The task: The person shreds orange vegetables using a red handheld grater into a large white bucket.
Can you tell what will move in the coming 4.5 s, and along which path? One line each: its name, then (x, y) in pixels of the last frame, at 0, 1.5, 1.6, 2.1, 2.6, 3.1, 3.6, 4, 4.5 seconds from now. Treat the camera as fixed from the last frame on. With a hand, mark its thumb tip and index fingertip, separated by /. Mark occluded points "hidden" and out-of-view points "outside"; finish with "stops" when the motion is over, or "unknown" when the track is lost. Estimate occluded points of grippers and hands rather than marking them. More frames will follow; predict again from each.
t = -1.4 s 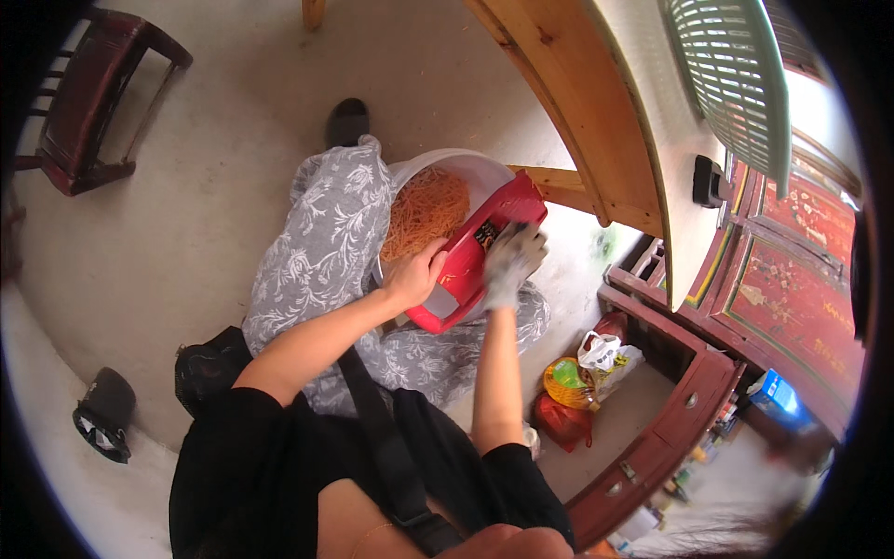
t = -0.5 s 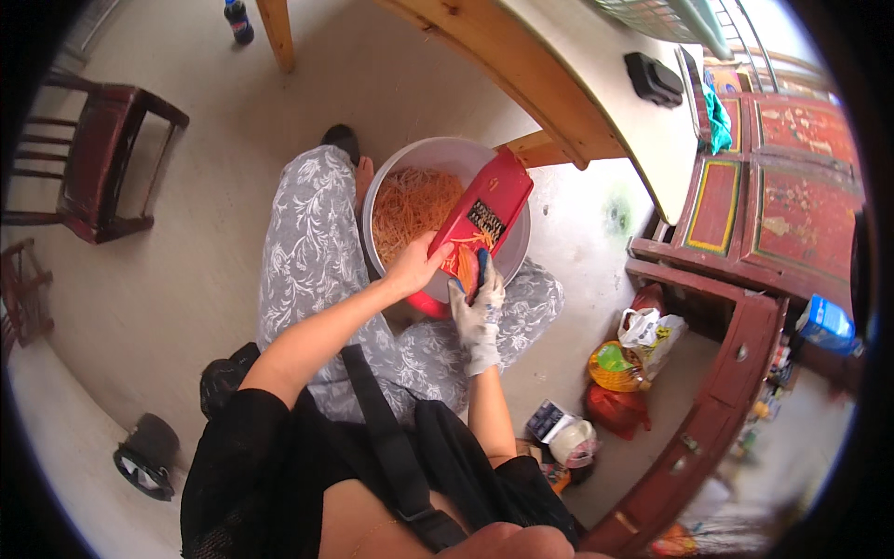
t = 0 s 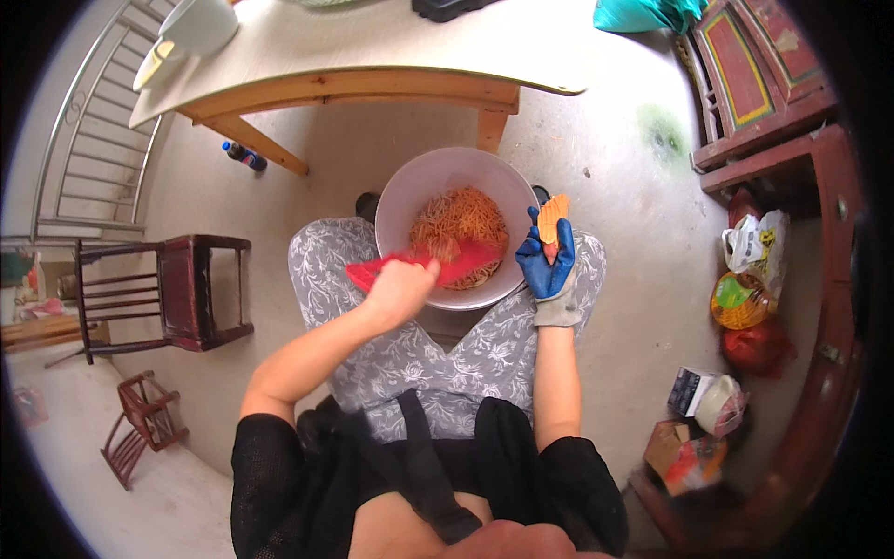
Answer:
red handheld grater: (433, 264) (473, 227) (474, 226) (481, 225) (489, 225) (488, 225) (482, 227) stops
orange sweet potato piece: (552, 226) (538, 231) (533, 233) (489, 244) (476, 237) (493, 258) hidden hidden hidden
left hand: (425, 282)/(423, 265) (443, 246)/(453, 251) (445, 245)/(455, 249) (460, 249)/(465, 246) (472, 250)/(473, 246) (459, 247)/(471, 251) stops
right hand: (567, 226)/(544, 209) (534, 240)/(538, 224) (525, 246)/(537, 224) (496, 264)/(480, 225) (474, 255)/(490, 218) (484, 254)/(492, 229) (481, 196)/(493, 181) (475, 182)/(489, 169) (471, 191)/(482, 178)

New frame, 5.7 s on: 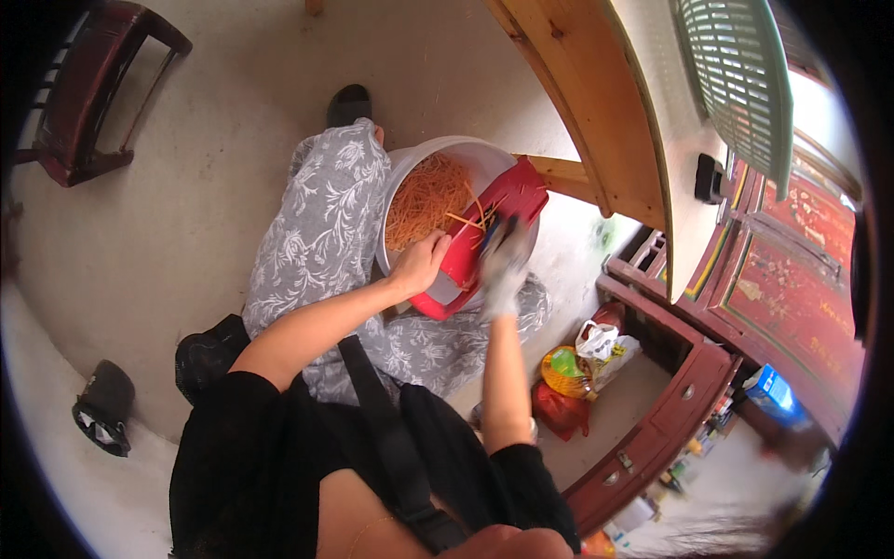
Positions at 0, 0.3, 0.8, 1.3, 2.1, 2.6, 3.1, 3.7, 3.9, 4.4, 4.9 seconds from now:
orange sweet potato piece: (499, 228) hidden hidden hidden hidden hidden hidden (477, 251) (475, 249) (492, 266) (486, 255)
right hand: (501, 224)/(515, 215) (514, 208)/(526, 203) (489, 229)/(504, 220) (479, 229)/(494, 219) (488, 214)/(496, 211) (509, 195)/(518, 193) (494, 226)/(501, 217) (459, 257)/(508, 239) (447, 261)/(504, 237) (479, 270)/(514, 254) (485, 255)/(503, 242)

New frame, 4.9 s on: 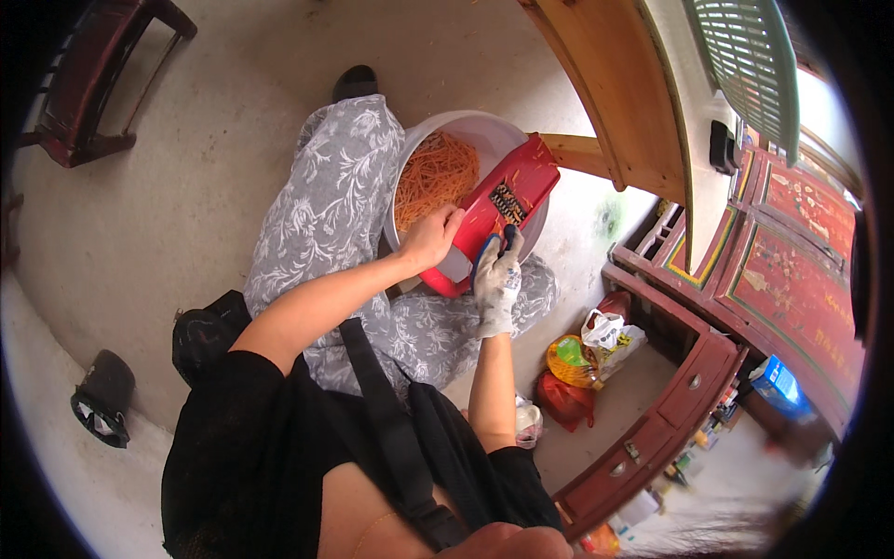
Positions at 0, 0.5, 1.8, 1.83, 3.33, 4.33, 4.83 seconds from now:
orange sweet potato piece: (500, 235) hidden (527, 191) (521, 196) (521, 194) (509, 220) (533, 197)
right hand: (500, 234)/(517, 222) (528, 199)/(535, 197) (520, 198)/(545, 184) (519, 199)/(544, 185) (518, 194)/(533, 192) (507, 227)/(515, 227) (531, 197)/(551, 195)

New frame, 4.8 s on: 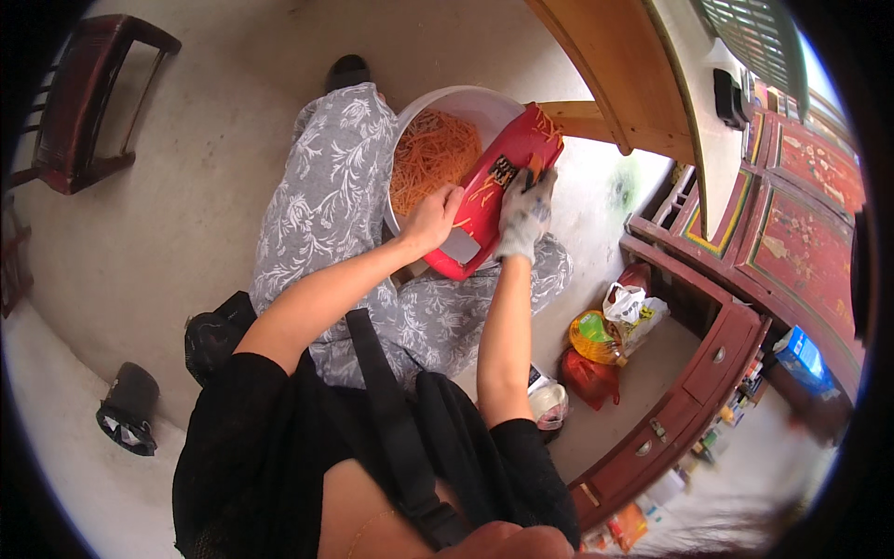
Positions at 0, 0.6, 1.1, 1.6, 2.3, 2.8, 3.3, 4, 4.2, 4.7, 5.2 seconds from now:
orange sweet potato piece: (532, 170) (503, 191) (533, 148) (482, 203) (515, 186) (519, 206) (501, 227) (494, 206) (512, 192) (522, 163) (497, 198)
right hand: (529, 170)/(551, 167) (500, 196)/(511, 195) (516, 161)/(532, 155) (486, 201)/(497, 188) (512, 188)/(529, 186) (508, 215)/(533, 202) (498, 231)/(517, 216) (493, 213)/(509, 197) (506, 187)/(519, 175) (511, 168)/(527, 162) (495, 203)/(502, 203)

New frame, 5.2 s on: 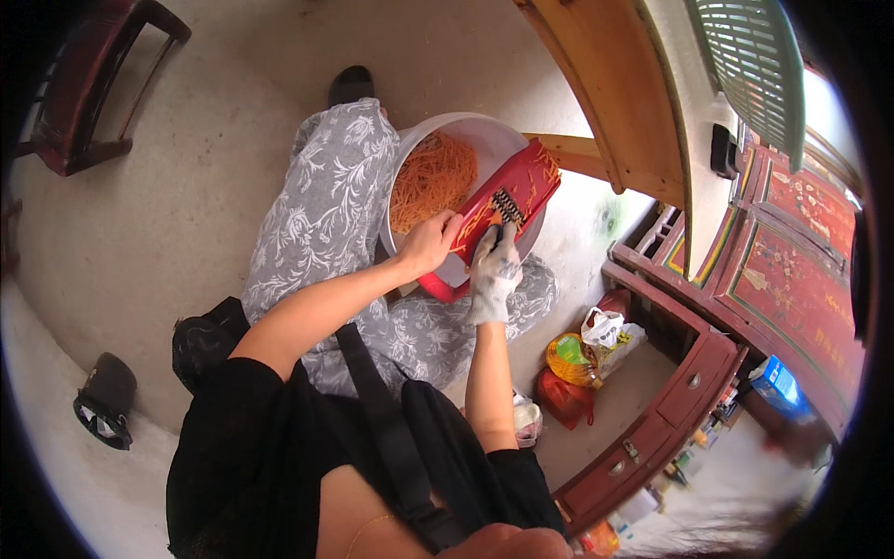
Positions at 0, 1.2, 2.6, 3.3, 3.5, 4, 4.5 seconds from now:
red handheld grater: (493, 215) (492, 216) (454, 235) (468, 206) (480, 207) (485, 206) (484, 213)
orange sweet potato piece: (496, 222) (495, 228) (527, 239) (526, 241) (526, 244) (500, 213) hidden
left hand: (459, 217)/(456, 220) (457, 214)/(454, 218) (451, 224)/(436, 207) (423, 204)/(426, 196) (432, 206)/(437, 201) (446, 207)/(441, 200) (450, 216)/(444, 208)
right hand: (493, 227)/(499, 227) (493, 228)/(497, 232) (532, 258)/(526, 247) (525, 254)/(532, 244) (526, 257)/(530, 245) (492, 222)/(500, 217) (516, 195)/(524, 196)

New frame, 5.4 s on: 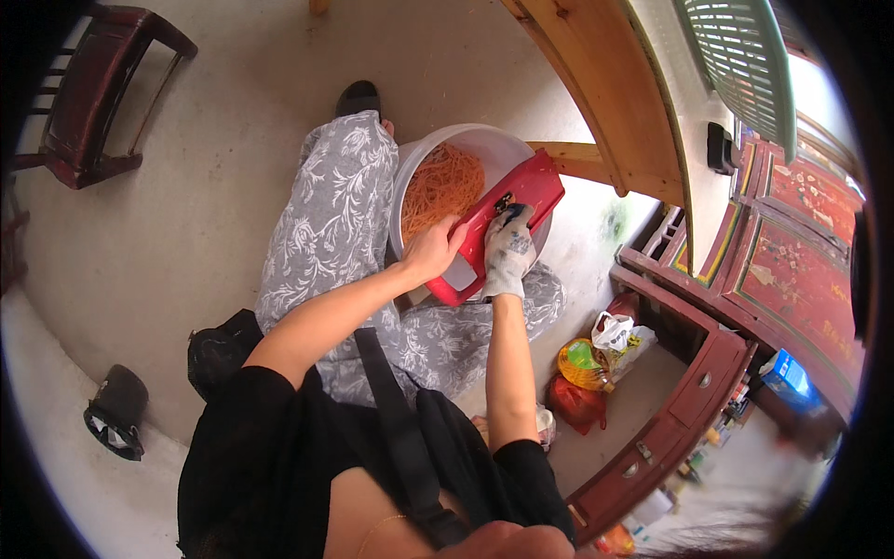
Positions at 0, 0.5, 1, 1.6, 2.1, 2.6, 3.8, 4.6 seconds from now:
right hand: (504, 213)/(519, 211) (498, 223)/(514, 221) (502, 216)/(518, 216) (499, 235)/(510, 223) (518, 225)/(529, 228) (506, 223)/(519, 225) (504, 206)/(515, 209) (503, 219)/(511, 219)

